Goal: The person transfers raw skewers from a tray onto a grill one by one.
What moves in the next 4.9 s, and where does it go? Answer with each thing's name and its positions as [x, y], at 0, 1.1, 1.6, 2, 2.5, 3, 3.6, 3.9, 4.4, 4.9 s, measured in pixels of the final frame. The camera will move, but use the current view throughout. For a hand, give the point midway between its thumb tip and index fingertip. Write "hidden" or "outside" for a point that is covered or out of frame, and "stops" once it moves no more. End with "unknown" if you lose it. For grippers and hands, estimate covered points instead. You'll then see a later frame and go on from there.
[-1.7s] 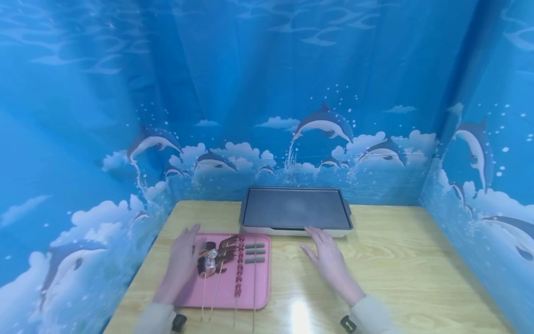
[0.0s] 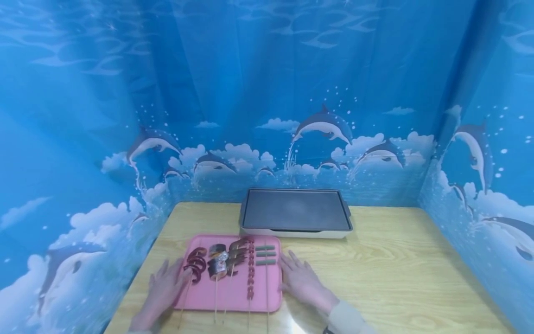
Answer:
pink tray: [230, 273] [251, 274] [259, 275] [266, 275] [278, 274] [290, 275] stops
dark red octopus skewer: [194, 267] [214, 267] [221, 268] [229, 269] [241, 268] [252, 268] [257, 268] stops
silver fish skewer: [218, 264] [236, 264] [244, 265] [251, 265] [263, 265] [275, 266] [279, 266] stops
shrimp skewer: [236, 257] [256, 257] [262, 258] [270, 257] [282, 257] [293, 258] [298, 258] stops
red meat chunk skewer: [251, 277] [270, 278] [279, 278] [287, 278] [300, 278] [312, 278] [317, 279] stops
green vegetable skewer: [266, 263] [286, 263] [293, 264] [301, 264] [312, 264] [324, 265] [329, 265] stops
left hand: [185, 264] [204, 263] unknown
right hand: [276, 272] [297, 273] [304, 272] [312, 273] [324, 274] [337, 275] [341, 269] stops

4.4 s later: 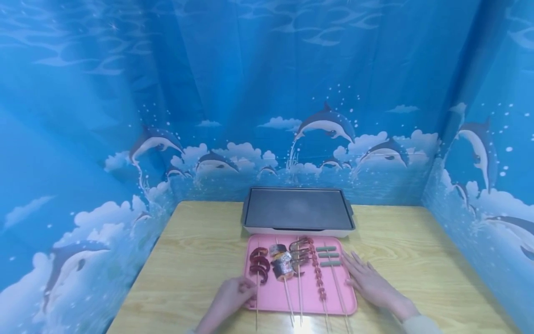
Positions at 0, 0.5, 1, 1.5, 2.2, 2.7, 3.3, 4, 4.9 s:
dark red octopus skewer: [259, 266] [259, 267] [257, 254] [255, 222] [261, 211] stops
left hand: [255, 290] [259, 296] [255, 284] [253, 245] [259, 229] [254, 230] [251, 237] [282, 286] [284, 299]

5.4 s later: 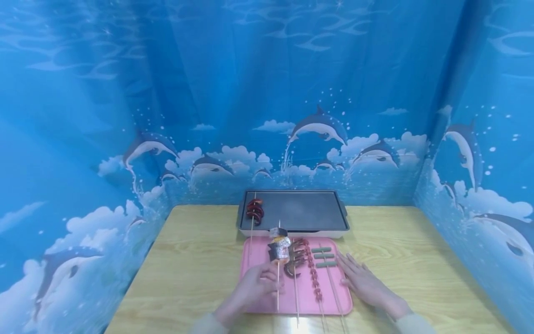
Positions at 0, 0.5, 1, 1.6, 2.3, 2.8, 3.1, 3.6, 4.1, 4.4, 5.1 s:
silver fish skewer: [279, 248] [276, 217] [275, 211] stops
shrimp skewer: [295, 259] [295, 259] [295, 259] [295, 259] [295, 259] [295, 259] [294, 258] [293, 260] [296, 256] [294, 241] [295, 213]
left hand: [280, 280] [278, 242] [277, 231] [271, 235] [279, 247] [292, 284] [297, 292] [295, 296] [296, 293] [295, 275] [296, 242]

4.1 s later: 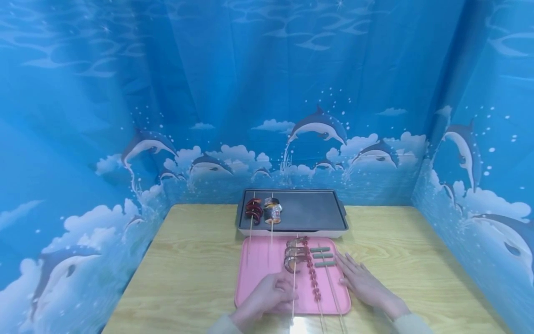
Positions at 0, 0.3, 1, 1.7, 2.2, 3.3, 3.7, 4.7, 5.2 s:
shrimp skewer: [295, 255] [293, 241] [294, 213] stops
left hand: [295, 292] [294, 274] [296, 242] [294, 235] [292, 237] [243, 230] [243, 257] [241, 260] unknown

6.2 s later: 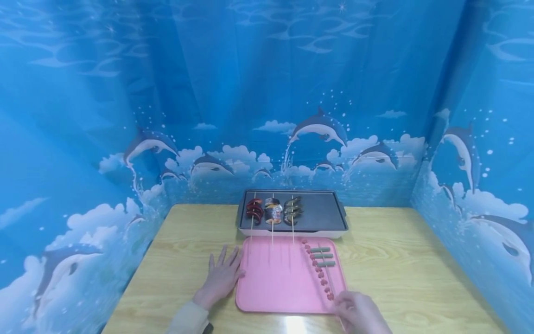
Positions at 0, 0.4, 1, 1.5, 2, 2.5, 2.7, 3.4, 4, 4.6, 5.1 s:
red meat chunk skewer: [322, 276] [330, 260] [322, 224] [313, 217] stops
green vegetable skewer: [326, 264] [326, 264] [326, 264] [326, 264] [326, 264] [326, 264] [326, 264] [324, 264] [334, 258] [334, 218] [329, 208]
right hand: [332, 309] [337, 290] [327, 247] [315, 235] [314, 234] [332, 241] [336, 259] [331, 290] [340, 286] [339, 241] [333, 226]

